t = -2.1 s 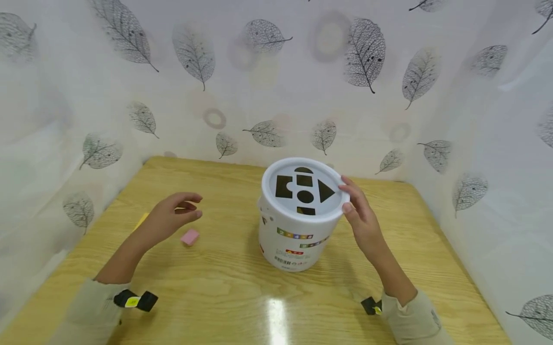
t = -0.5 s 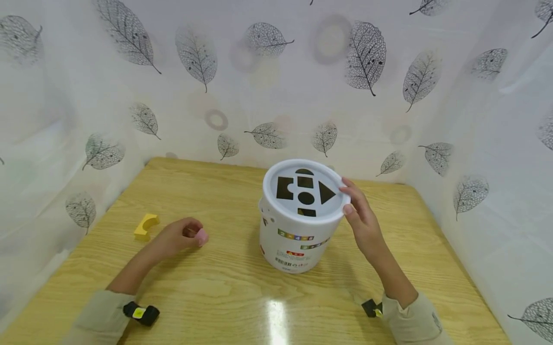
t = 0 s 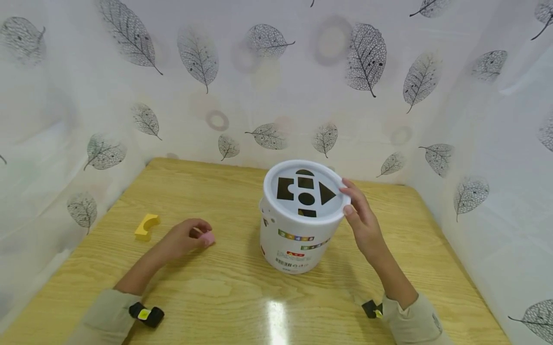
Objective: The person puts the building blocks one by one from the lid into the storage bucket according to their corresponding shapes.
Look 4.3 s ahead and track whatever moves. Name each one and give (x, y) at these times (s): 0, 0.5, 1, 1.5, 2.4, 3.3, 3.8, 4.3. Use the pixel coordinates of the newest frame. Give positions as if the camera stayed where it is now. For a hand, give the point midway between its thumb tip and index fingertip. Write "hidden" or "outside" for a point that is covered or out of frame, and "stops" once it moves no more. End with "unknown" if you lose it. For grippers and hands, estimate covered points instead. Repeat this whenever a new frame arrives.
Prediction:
pink half-round block: (207, 238) (210, 231) (222, 205) (237, 179) (281, 162) (306, 167) (307, 169) hidden
left hand: (209, 235) (212, 228) (223, 204) (241, 178) (286, 162) (310, 166) stops

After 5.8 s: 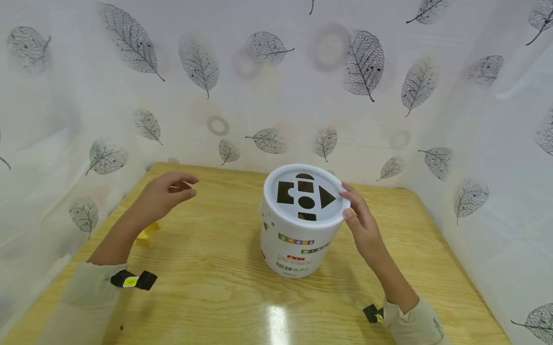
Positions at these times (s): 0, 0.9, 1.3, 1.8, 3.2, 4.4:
yellow arch block: (148, 231) (148, 231) (147, 231) (155, 229) (183, 215) (234, 186)
left hand: (195, 186) (152, 224) (151, 230) (158, 228) (185, 215) (238, 188)

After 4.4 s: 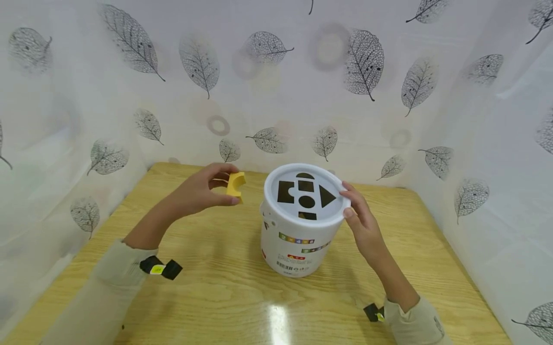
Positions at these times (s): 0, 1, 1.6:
yellow arch block: (234, 185) (285, 182) (287, 187)
left hand: (238, 188) (290, 186) (291, 190)

